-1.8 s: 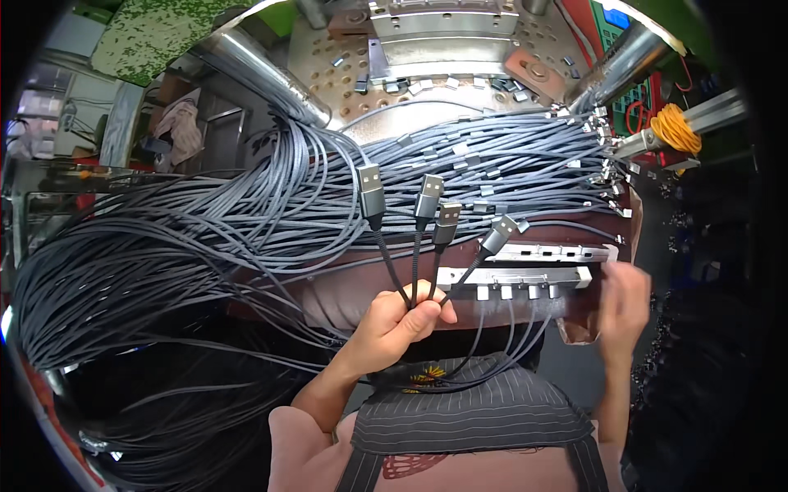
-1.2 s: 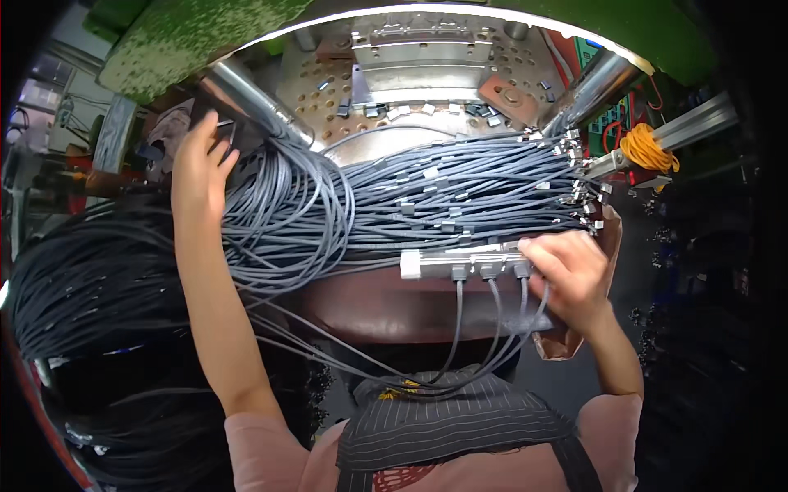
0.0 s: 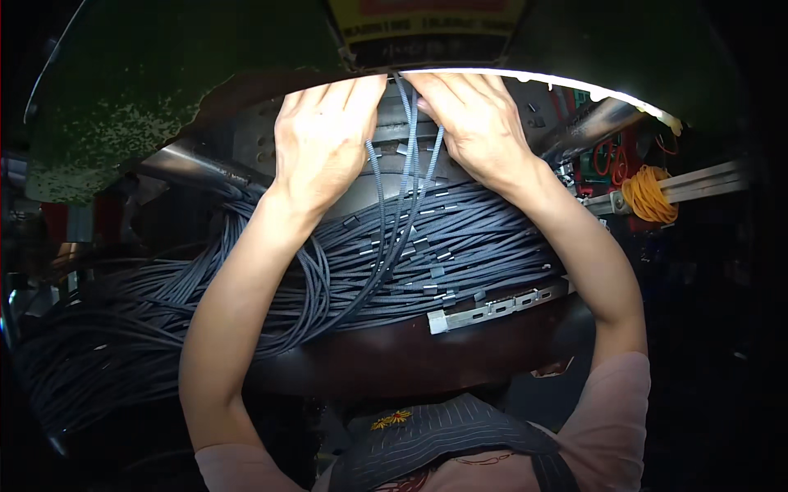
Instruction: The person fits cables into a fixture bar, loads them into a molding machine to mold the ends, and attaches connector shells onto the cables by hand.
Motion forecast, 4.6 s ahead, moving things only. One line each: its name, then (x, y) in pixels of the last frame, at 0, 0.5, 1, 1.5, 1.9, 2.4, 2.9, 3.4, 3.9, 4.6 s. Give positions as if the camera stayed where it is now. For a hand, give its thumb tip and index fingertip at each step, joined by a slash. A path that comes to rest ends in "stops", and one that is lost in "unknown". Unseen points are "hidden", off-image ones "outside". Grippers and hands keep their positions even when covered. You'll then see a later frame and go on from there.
metal fixture bar: (502, 307) (502, 307) (502, 307) (502, 307) (502, 307) (502, 307) (502, 320) (495, 326) (496, 333) (496, 333)
bunch of four gray USB cables: (406, 145) (403, 147) (400, 151) (393, 205) stops
bunch of four gray USB cables: hidden hidden hidden hidden hidden hidden hidden hidden (438, 303) (434, 328)
left hand: (368, 110)/(384, 67) (370, 98)/(385, 66) (385, 116)/(391, 81) (321, 187)/(322, 121) (320, 358)/(324, 346) (332, 371)/(338, 360) (384, 316)/(396, 300) (382, 309)/(388, 302) (392, 349)/(387, 348) (399, 403)/(409, 419)
right hand: (438, 106)/(409, 68) (420, 92)/(417, 68) (410, 107)/(406, 75) (520, 169)/(500, 134) (539, 336)/(550, 318) (558, 332)/(564, 318) (529, 308)/(524, 293) (514, 328)/(513, 306) (512, 275)/(511, 241) (556, 250)/(550, 225)

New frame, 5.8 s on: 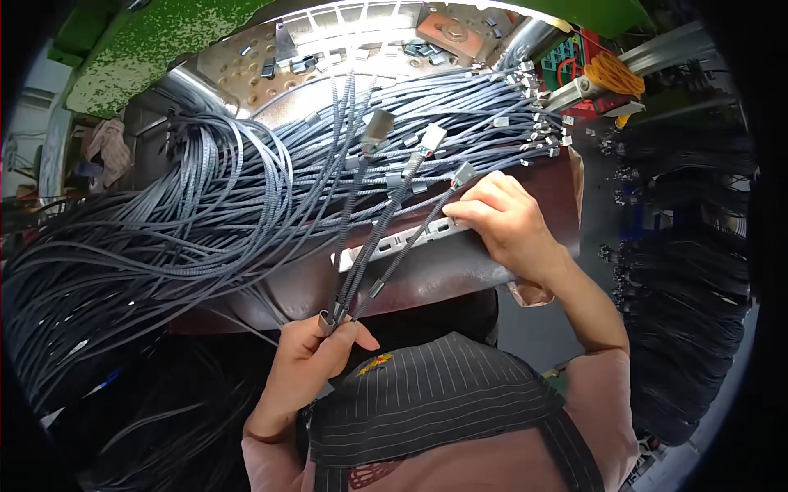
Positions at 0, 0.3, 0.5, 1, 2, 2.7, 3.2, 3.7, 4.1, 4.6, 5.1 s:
bunch of four gray USB cables: (384, 228) (381, 236) (359, 282) (342, 253) (372, 281) (382, 279) (420, 301) (404, 296) (411, 298) (430, 302) (439, 298)
left hand: (347, 326)/(367, 344) (350, 334)/(371, 346) (332, 377)/(368, 375) (326, 330)/(356, 350) (338, 344)/(370, 338) (359, 328)/(377, 331) (386, 386)/(406, 379) (363, 314)/(384, 334) (375, 319)/(389, 339) (395, 366)/(392, 350) (423, 363)/(425, 346)
right hand: (466, 225)/(451, 214) (453, 228)/(440, 209) (424, 266)/(415, 251) (404, 267)/(392, 249) (428, 246)/(417, 239) (450, 240)/(439, 218) (468, 251)/(457, 239) (456, 253)/(448, 236) (463, 240)/(454, 224) (485, 225)/(476, 208) (476, 232)/(472, 222)

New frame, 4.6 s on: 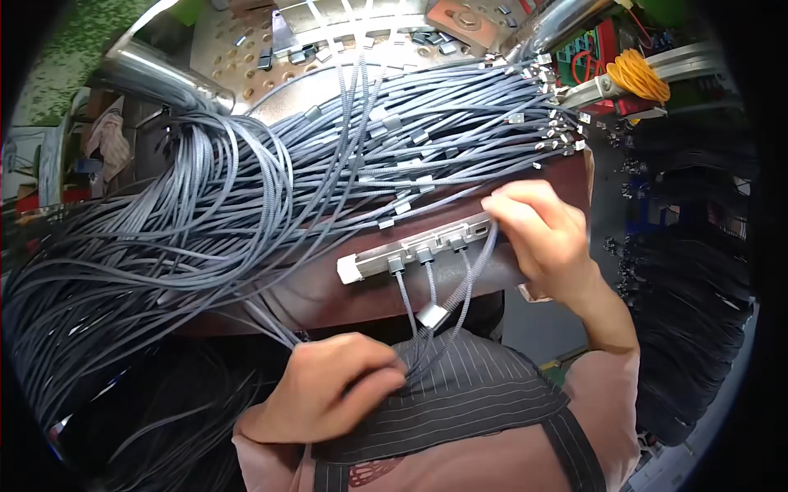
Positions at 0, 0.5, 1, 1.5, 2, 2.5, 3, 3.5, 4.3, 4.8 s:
metal fixture bar: hidden hidden outside outside (339, 42) (531, 78) (512, 256) (539, 247) stops
bunch of four gray USB cables: (357, 71) (357, 71) (357, 71) (357, 26) (377, 140) (358, 239) (362, 255) (348, 260) hidden hidden
bunch of four gray USB cables: (437, 314) (447, 307) (435, 300) (439, 306) (439, 306) (439, 306) (439, 306) (439, 306) (431, 312) outside
left hand: (400, 378)/(397, 361) (428, 376)/(431, 359) (396, 358)/(406, 339) (305, 1)/(338, 6) (394, 159)/(427, 186) (363, 283)/(384, 298) (374, 296)/(394, 293) (362, 296)/(383, 292) (101, 141)/(113, 127) (352, 10)/(388, 43)
right hand: (496, 228)/(486, 212) (485, 233)/(482, 223) (483, 235)/(479, 219) outside (408, 66)/(404, 43) (594, 156)/(588, 128) (572, 238)/(566, 229) (577, 227)/(577, 207) (483, 220)/(461, 194) outside

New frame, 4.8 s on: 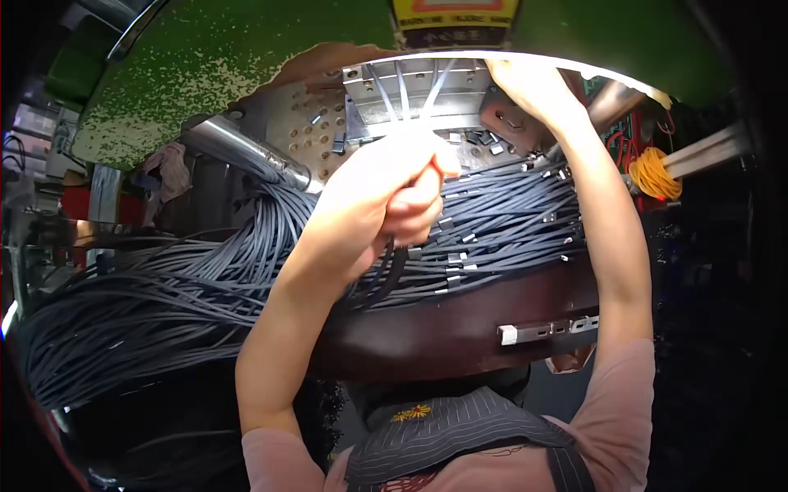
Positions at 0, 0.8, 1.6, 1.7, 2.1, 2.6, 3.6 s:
bunch of four gray USB cables: (409, 117) (430, 127) (425, 133) (419, 132) (427, 135) stops
left hand: (425, 140)/(451, 173) (400, 109)/(421, 63) (405, 105)/(410, 62) (400, 101)/(402, 59) (410, 121)/(413, 72) (407, 104)/(413, 60) (370, 94)/(399, 68)
right hand: (479, 55)/(469, 34) (476, 89)/(457, 59) (442, 96)/(430, 73) (447, 94)/(430, 71) (436, 107)/(426, 77) (444, 92)/(426, 56) (463, 100)/(450, 72)

